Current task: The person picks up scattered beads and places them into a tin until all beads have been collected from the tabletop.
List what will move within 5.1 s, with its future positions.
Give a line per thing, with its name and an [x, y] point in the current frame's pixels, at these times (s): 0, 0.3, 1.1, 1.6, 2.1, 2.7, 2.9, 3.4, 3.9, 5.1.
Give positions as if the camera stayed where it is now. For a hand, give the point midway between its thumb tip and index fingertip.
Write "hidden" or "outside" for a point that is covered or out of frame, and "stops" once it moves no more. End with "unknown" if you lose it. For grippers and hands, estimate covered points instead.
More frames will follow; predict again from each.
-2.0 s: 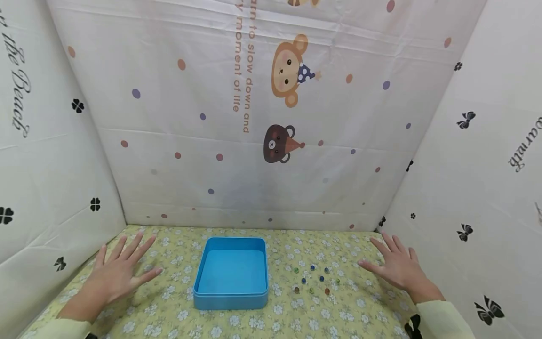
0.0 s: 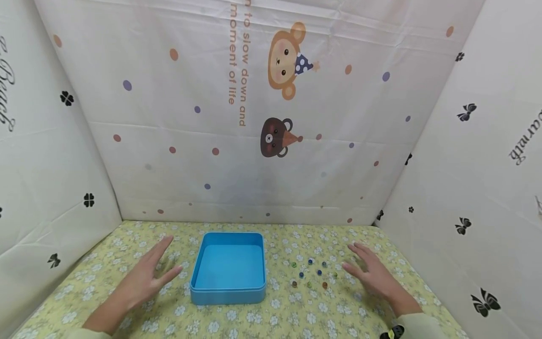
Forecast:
left hand: [176, 253] [181, 255] [193, 265] [198, 269] [201, 273] stops
right hand: [350, 256] [348, 255] [340, 265] [337, 272] [337, 276] [335, 277] stops

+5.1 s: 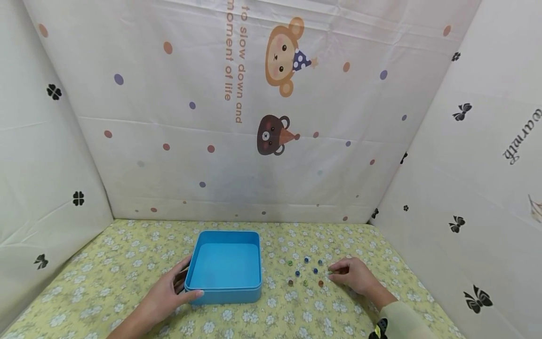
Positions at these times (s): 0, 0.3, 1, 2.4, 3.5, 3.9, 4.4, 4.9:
green glass marble: [330, 273] [330, 273] [332, 271] [330, 258] [324, 255] [319, 254] [313, 253] [308, 252]
right hand: [331, 279] [331, 279] [332, 278] [331, 262] [325, 258] [320, 257] [314, 257] [309, 255]

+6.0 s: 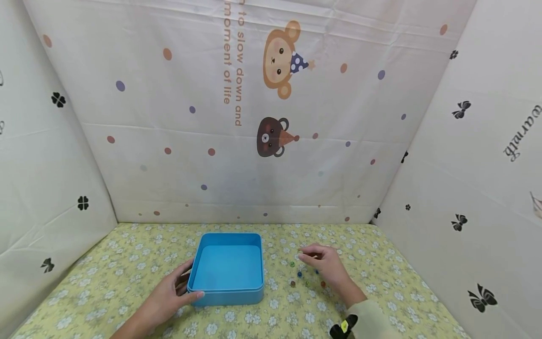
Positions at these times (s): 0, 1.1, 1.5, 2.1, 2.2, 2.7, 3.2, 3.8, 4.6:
green glass marble: [300, 251] [287, 252] [283, 252] [277, 252] [275, 252] [270, 253] [264, 252] [258, 250] [247, 248]
right hand: [300, 256] [287, 257] [283, 256] [276, 256] [275, 257] [270, 257] [264, 256] [257, 256] [245, 253]

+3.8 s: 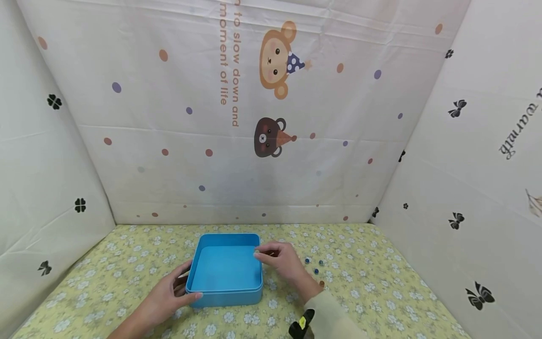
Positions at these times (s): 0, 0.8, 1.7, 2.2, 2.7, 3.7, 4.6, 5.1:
green glass marble: [257, 250] [245, 249] [234, 246] [226, 248] [219, 249] [209, 259] [215, 262] [216, 264]
right hand: [256, 256] [243, 253] [232, 250] [225, 252] [218, 252] [206, 262] [213, 264] [214, 268]

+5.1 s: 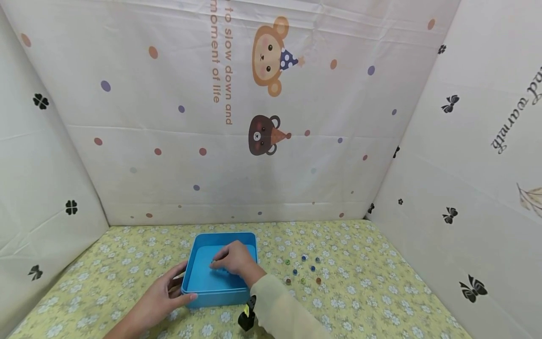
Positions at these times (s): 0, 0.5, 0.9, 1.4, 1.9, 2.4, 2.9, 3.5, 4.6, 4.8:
right hand: [210, 267] [211, 266] [213, 263] [214, 256] [225, 247] [236, 244] [250, 245] [268, 250] [303, 260] [308, 260]

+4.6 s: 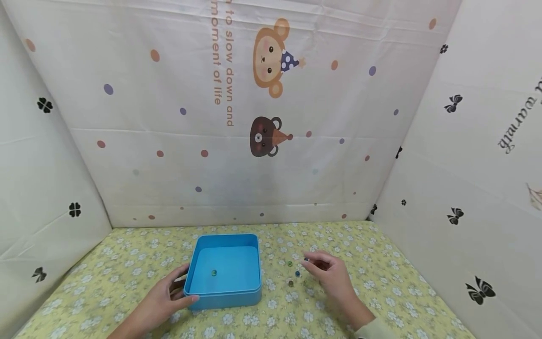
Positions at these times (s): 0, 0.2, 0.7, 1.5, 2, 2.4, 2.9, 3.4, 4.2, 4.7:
right hand: [305, 262] [310, 262] [317, 267] [322, 279] [323, 283] stops

